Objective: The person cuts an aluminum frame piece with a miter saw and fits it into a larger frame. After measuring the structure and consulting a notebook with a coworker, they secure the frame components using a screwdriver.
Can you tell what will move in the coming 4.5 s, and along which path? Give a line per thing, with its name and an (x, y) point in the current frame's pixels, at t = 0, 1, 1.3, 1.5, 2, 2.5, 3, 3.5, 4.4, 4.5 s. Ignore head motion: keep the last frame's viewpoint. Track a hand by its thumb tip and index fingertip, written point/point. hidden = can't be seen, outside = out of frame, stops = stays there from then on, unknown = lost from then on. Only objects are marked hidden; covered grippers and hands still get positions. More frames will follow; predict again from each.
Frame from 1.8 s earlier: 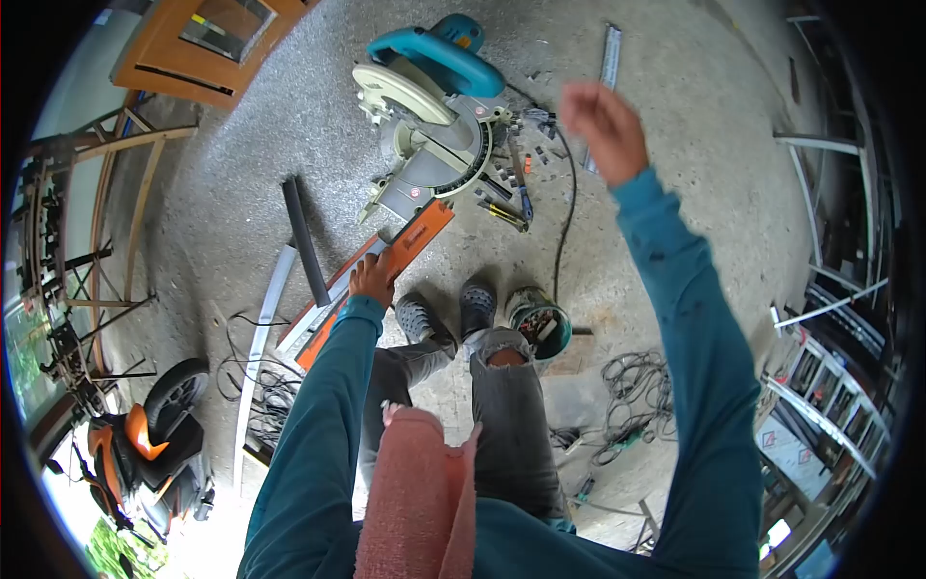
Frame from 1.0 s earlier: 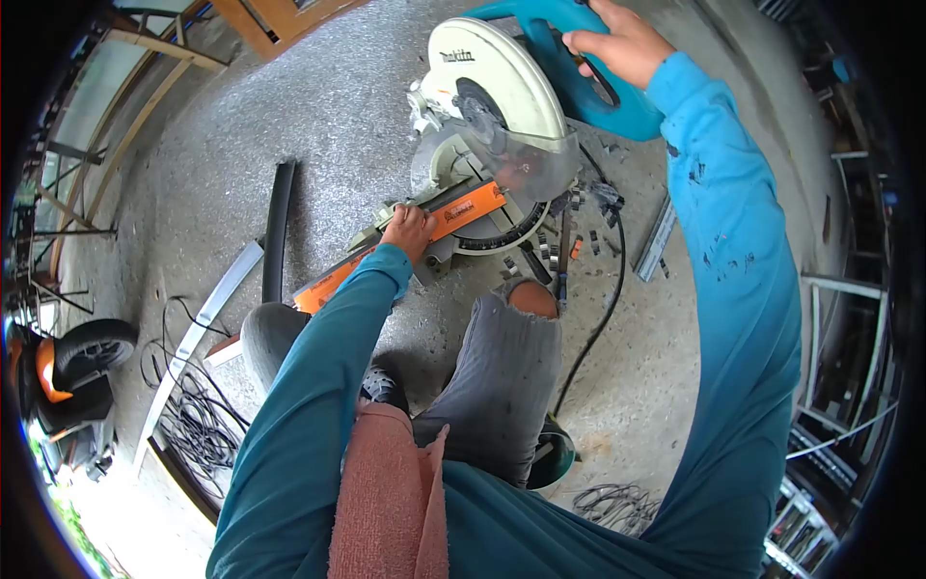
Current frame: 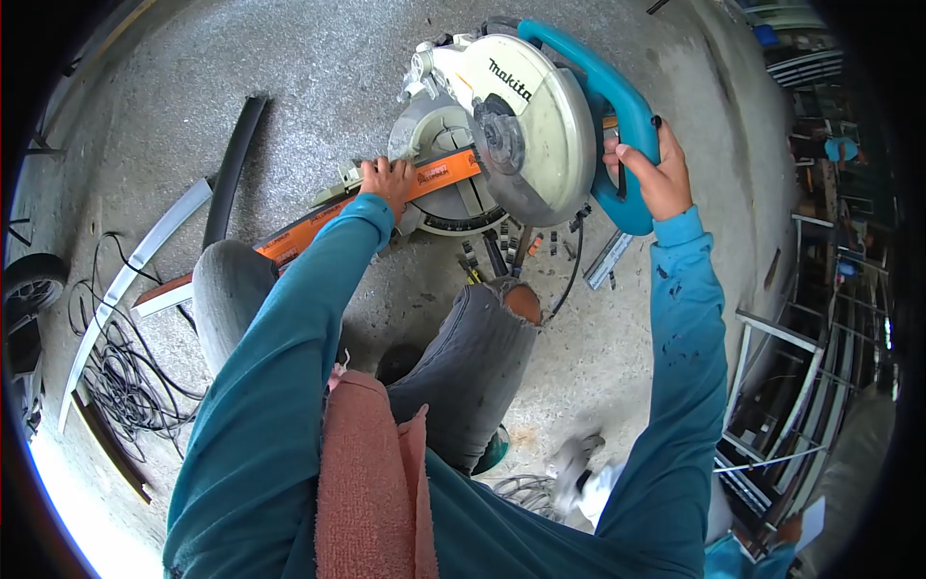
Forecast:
Makita miter saw: (518, 127) (519, 145) (523, 142) (521, 143) (520, 153) (523, 157) (524, 159) (523, 161) hidden hidden
right hand: (623, 147)/(625, 126) (613, 167)/(612, 150) (654, 142)/(611, 148) (650, 141)/(610, 154) (618, 159)/(602, 163) (615, 165)/(600, 170) stops

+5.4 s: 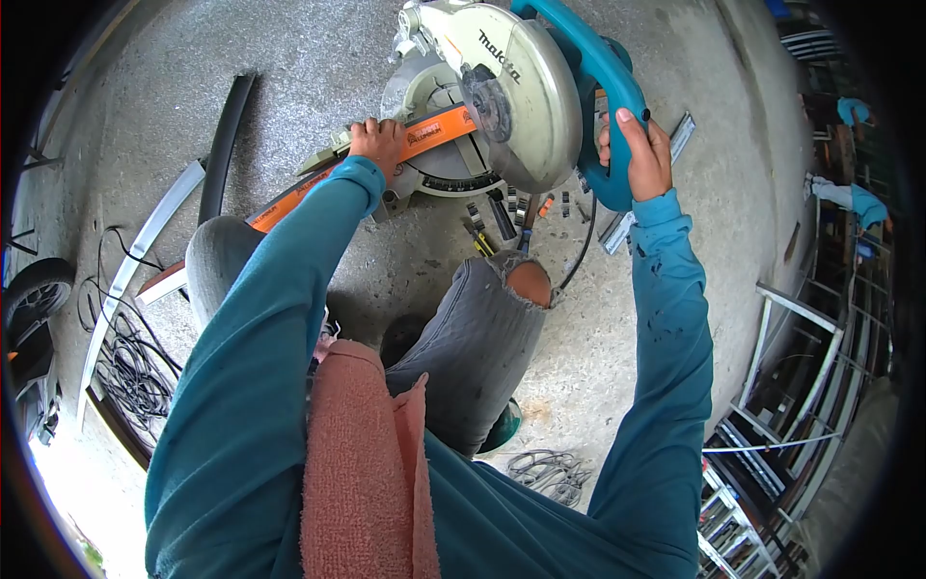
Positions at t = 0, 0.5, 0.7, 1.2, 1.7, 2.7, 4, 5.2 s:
dark aluminum profile with orange film: (412, 139) (413, 138) (413, 139) (413, 139) (412, 140) (412, 139) (477, 406) hidden
Makita miter saw: (509, 98) (511, 99) (510, 99) (510, 100) (509, 101) (509, 101) (488, 86) (488, 86)
left hand: (391, 162)/(394, 125) (391, 161)/(394, 125) (391, 162)/(394, 125) (394, 164)/(394, 126) (391, 163)/(394, 126) (388, 161)/(395, 125) (399, 429)/(468, 369) unknown
right hand: (621, 109)/(606, 121) (621, 112)/(606, 123) (620, 112)/(606, 123) (619, 114)/(606, 125) (618, 117)/(603, 126) (618, 117)/(604, 126) (768, 331)/(754, 327) unknown

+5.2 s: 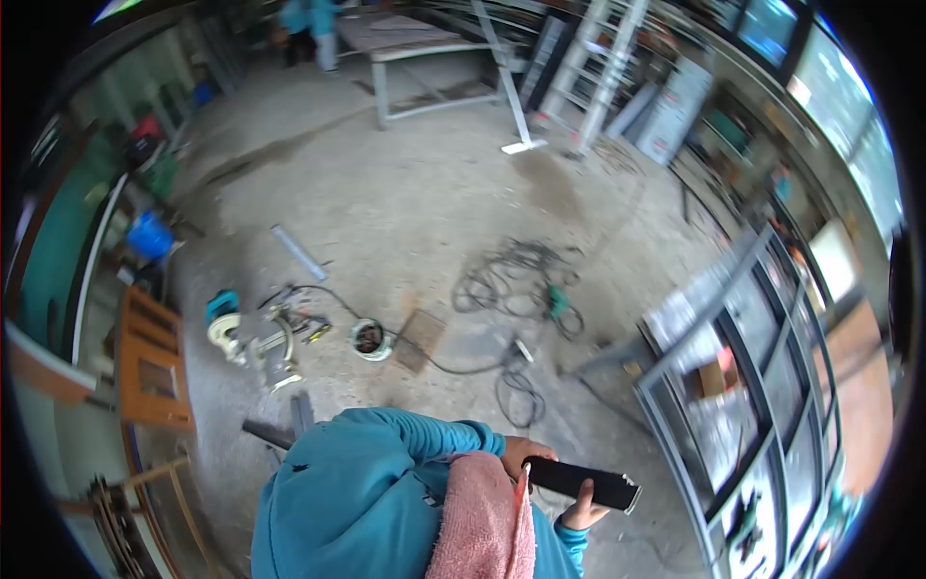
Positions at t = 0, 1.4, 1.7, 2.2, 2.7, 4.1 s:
dark aluminum profile with orange film: (579, 483) outside outside outside outside (769, 576)
left hand: (527, 489)/(555, 466) outside outside (774, 571)/(767, 574) (772, 559)/(767, 557) (772, 578)/(769, 575)
right hand: (584, 482)/(602, 472) outside outside outside outside unknown

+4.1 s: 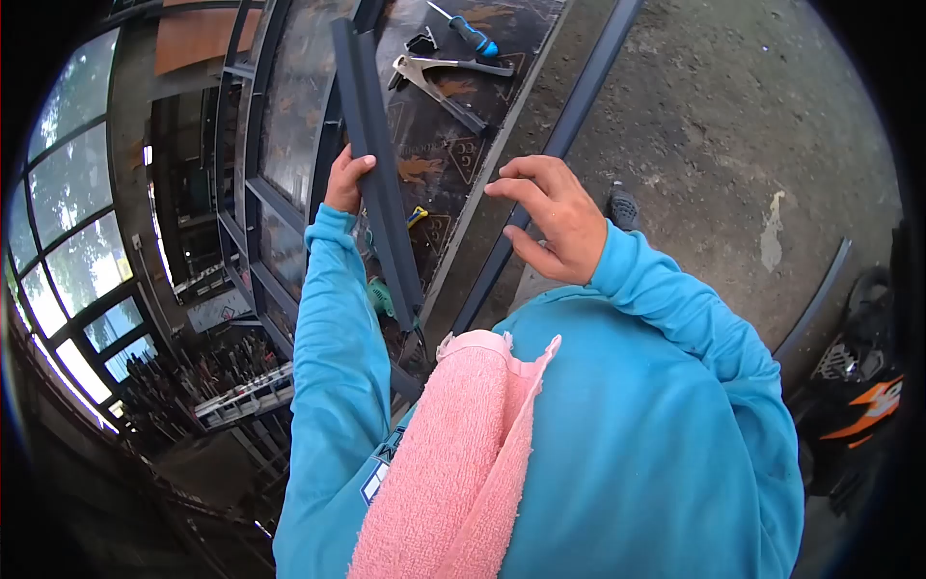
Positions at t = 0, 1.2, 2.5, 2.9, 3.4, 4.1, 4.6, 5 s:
dark aluminum profile with orange film: (378, 171) (378, 157) (396, 177) (432, 187) (445, 193) (457, 188) stops
left hand: (371, 161)/(383, 148) (382, 147)/(369, 148) (450, 223)/(441, 211) (478, 214)/(491, 208) (476, 209)/(490, 203) (489, 207)/(495, 200) stops
right hand: (523, 228)/(496, 186) (441, 213)/(431, 161) (447, 199)/(440, 159) (539, 203)/(517, 191) (545, 203)/(527, 196) (538, 181)/(551, 177) (534, 176)/(547, 179) (528, 171)/(538, 172)

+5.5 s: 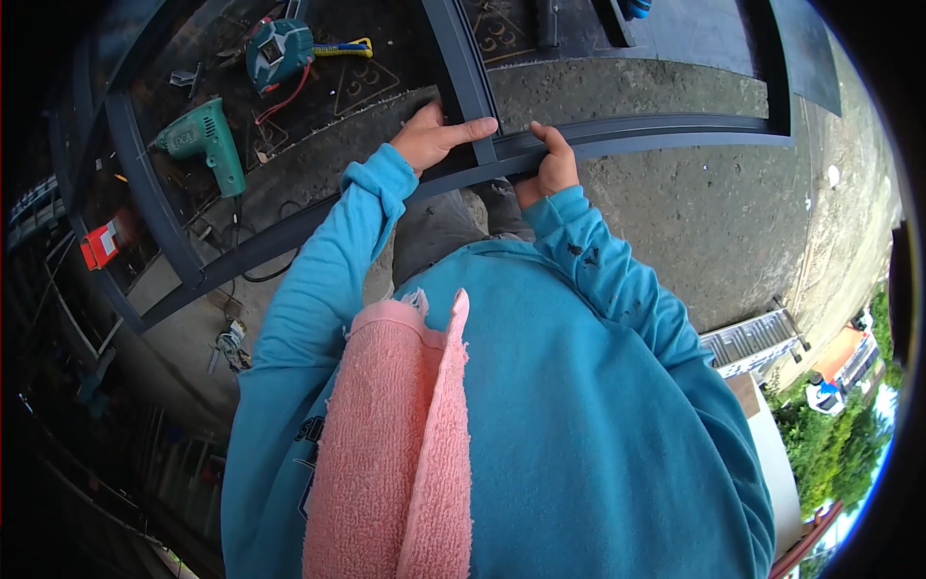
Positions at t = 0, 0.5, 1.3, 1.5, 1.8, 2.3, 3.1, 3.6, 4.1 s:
dark aluminum profile with orange film: (457, 61) outside outside outside (419, 4) (398, 16) (395, 17) stops
left hand: (493, 123)/(481, 105) outside unknown
right hand: (539, 122)/(526, 129) (493, 163)/(490, 150) (479, 173)/(477, 154) (474, 171)/(476, 153) (474, 164)/(474, 146) (479, 159)/(471, 134) (458, 142)/(480, 136) (472, 149)/(486, 141) (485, 135)/(486, 135)

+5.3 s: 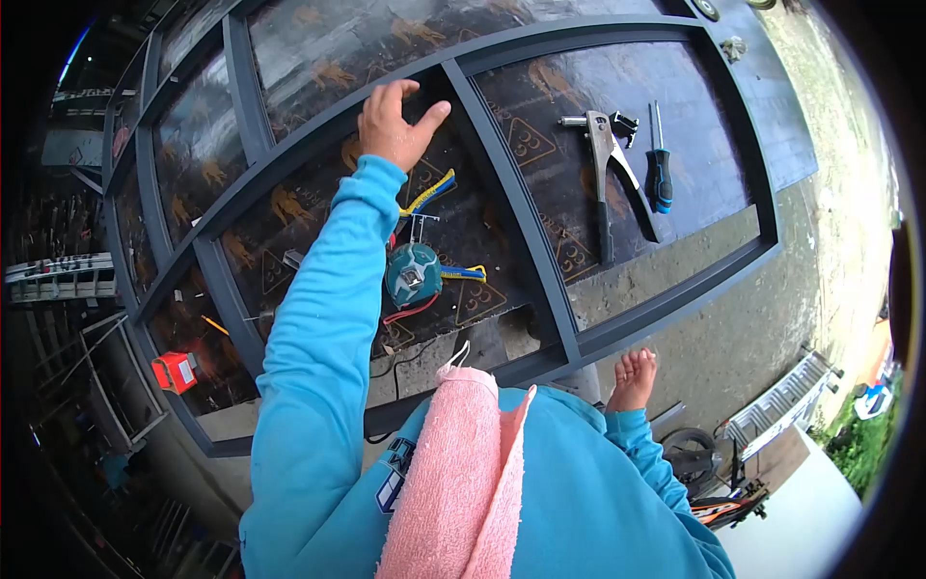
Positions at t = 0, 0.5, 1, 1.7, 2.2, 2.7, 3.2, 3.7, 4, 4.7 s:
teal tape measure: (412, 275) (501, 329) (613, 373) (590, 439) (603, 406) (602, 411) (608, 426) (462, 298) (468, 302) (492, 289)
left hand: (451, 117)/(415, 93) (527, 343)/(512, 298) (605, 370)/(580, 333) (581, 416)/(581, 421) (585, 417)/(586, 420) (586, 416)/(586, 420) (588, 412)/(591, 413) (427, 282)/(431, 290) (495, 306)/(438, 307) (561, 370)/(577, 322)
right hand: (645, 352)/(639, 344) (565, 291)/(541, 302) (623, 371)/(590, 360) (439, 28)/(427, 27) (425, 35)/(412, 36) (426, 39)/(414, 38) (440, 36)/(434, 18) (589, 333)/(581, 307) (561, 341)/(563, 306) (640, 373)/(637, 375)

